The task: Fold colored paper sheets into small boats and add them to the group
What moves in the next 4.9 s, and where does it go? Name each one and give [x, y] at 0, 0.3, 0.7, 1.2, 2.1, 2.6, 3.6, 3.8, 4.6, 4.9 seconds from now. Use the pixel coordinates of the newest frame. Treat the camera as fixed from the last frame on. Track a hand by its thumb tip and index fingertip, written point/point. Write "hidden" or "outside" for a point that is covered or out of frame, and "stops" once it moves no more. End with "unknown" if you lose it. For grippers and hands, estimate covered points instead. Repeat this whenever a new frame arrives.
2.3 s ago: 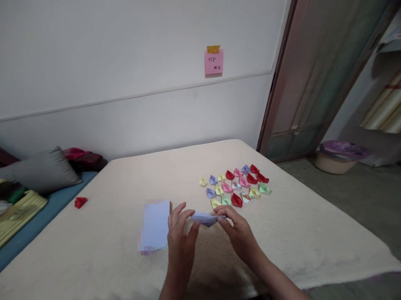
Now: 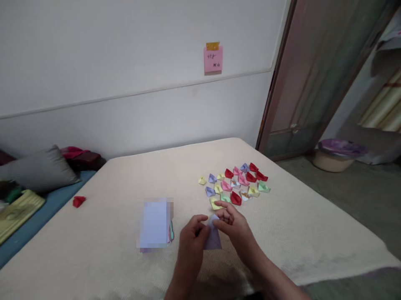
lavender folded paper boat: [212, 234] [214, 237] [211, 242] [212, 243] [213, 244] [214, 246] [215, 225] stops
left hand: [208, 225]/[208, 220] [212, 224]/[212, 233] [211, 227]/[209, 238] [213, 229]/[211, 239] [213, 231]/[213, 239] [216, 235]/[215, 240] [209, 236]/[207, 221] [203, 232]/[204, 219] stops
right hand: [213, 218]/[215, 204] [215, 220]/[214, 208] [221, 225]/[215, 216] [218, 227]/[213, 216] [221, 232]/[211, 221] [219, 231]/[211, 226] [220, 210]/[224, 217] stops

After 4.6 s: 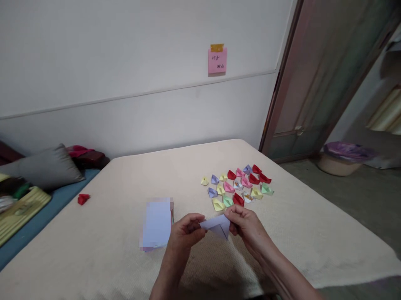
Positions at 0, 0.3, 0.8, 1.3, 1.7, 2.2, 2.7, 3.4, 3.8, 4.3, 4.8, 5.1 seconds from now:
lavender folded paper boat: [217, 225] [218, 226] [217, 229] [216, 228] [217, 226] [210, 224] [209, 222] [208, 227] [209, 225] [211, 231] [212, 226] [211, 225]
left hand: [206, 231]/[204, 219] [208, 232]/[206, 221] [210, 235]/[206, 227] [205, 229]/[204, 222] [205, 228]/[204, 227] [200, 226]/[199, 223] [197, 222]/[200, 220] [203, 222]/[204, 215] [212, 229]/[206, 209] [207, 228]/[201, 210] [208, 228]/[205, 225] [206, 228]/[205, 227]
right hand: [224, 211]/[227, 217] [224, 211]/[227, 217] [222, 212]/[226, 219] [221, 212]/[225, 219] [223, 211]/[225, 217] [222, 219]/[221, 220] [220, 223]/[218, 226] [215, 227]/[216, 230] [215, 227]/[216, 233] [216, 225]/[215, 223] [218, 226]/[217, 219] [221, 226]/[216, 225]

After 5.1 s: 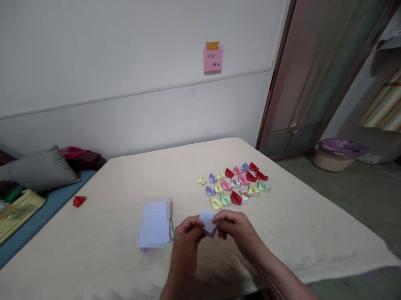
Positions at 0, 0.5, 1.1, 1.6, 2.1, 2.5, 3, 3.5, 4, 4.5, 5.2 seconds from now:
lavender folded paper boat: [209, 223] [206, 221] [209, 221] [206, 221] [211, 218] [203, 218] [205, 224] [203, 227] [201, 226] [206, 223] [207, 221]
left hand: [204, 227]/[203, 226] [204, 225]/[198, 219] [209, 224]/[210, 225] [197, 217]/[201, 222] [207, 226]/[211, 227] [201, 221]/[200, 223] [198, 217]/[200, 219] [203, 223]/[198, 223] [194, 216]/[198, 214] [204, 225]/[197, 212] [202, 221]/[203, 215]
right hand: [219, 224]/[214, 223] [220, 227]/[216, 228] [212, 224]/[216, 231] [213, 220]/[218, 228] [213, 216]/[220, 230] [212, 216]/[212, 218] [214, 223]/[211, 226] [213, 228]/[205, 223] [213, 226]/[204, 228] [215, 221]/[211, 221] [214, 222]/[214, 227]

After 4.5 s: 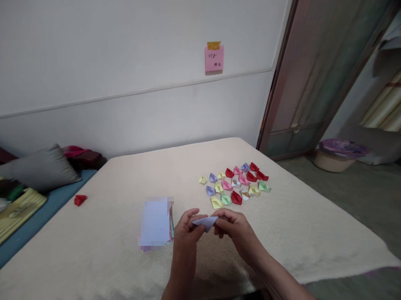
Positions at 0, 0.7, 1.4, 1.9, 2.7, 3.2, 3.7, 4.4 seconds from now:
lavender folded paper boat: [206, 223] [207, 220] [206, 219] [207, 219] [211, 222] [212, 226] [212, 224] [215, 233]
left hand: [205, 224]/[198, 211] [203, 220]/[204, 214] [209, 224]/[212, 227] [206, 223]/[205, 233] [211, 227]/[211, 236] [209, 220]/[214, 220] [208, 222]/[208, 220] [210, 230]/[211, 230]
right hand: [215, 220]/[212, 220] [215, 221]/[214, 226] [216, 218]/[213, 223] [217, 220]/[214, 214] [213, 224]/[216, 227] [215, 223]/[213, 233] unknown

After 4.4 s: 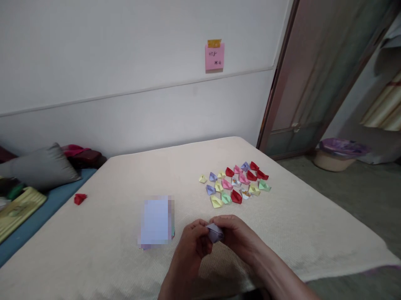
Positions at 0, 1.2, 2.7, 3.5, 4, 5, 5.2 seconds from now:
lavender folded paper boat: [214, 232] [209, 224] [212, 220] [206, 222] [210, 228] stops
left hand: [210, 229]/[210, 229] [203, 222]/[203, 223] [207, 222]/[210, 225] [203, 225]/[207, 224] [206, 229]/[211, 232] [204, 228]/[209, 228] [203, 228]/[208, 230]
right hand: [213, 222]/[216, 232] [218, 227]/[211, 216] [213, 220]/[213, 212] [212, 225]/[208, 213] [213, 227]/[211, 230] [212, 229]/[203, 219] [214, 230]/[204, 219]

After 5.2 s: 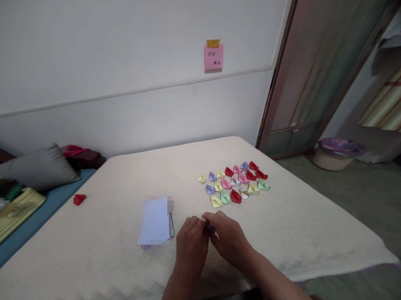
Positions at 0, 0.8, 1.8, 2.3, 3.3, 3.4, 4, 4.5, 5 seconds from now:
lavender folded paper boat: [209, 227] [203, 220] [208, 219] [211, 221] [208, 231] [207, 231] [209, 233] [209, 230] [220, 248]
left hand: [203, 227]/[208, 229] [198, 220]/[200, 225] [204, 222]/[207, 227] [201, 219]/[205, 216] [205, 229]/[201, 218] [205, 227]/[200, 217] [205, 229]/[202, 218] [206, 226]/[205, 219] [192, 230]/[194, 219]
right hand: [213, 230]/[203, 219] [211, 222]/[211, 226] [212, 219]/[213, 228] [212, 215]/[217, 226] [212, 225]/[214, 233] [212, 227]/[211, 231] [212, 231]/[212, 234] [214, 229]/[211, 226] [231, 224]/[225, 225]

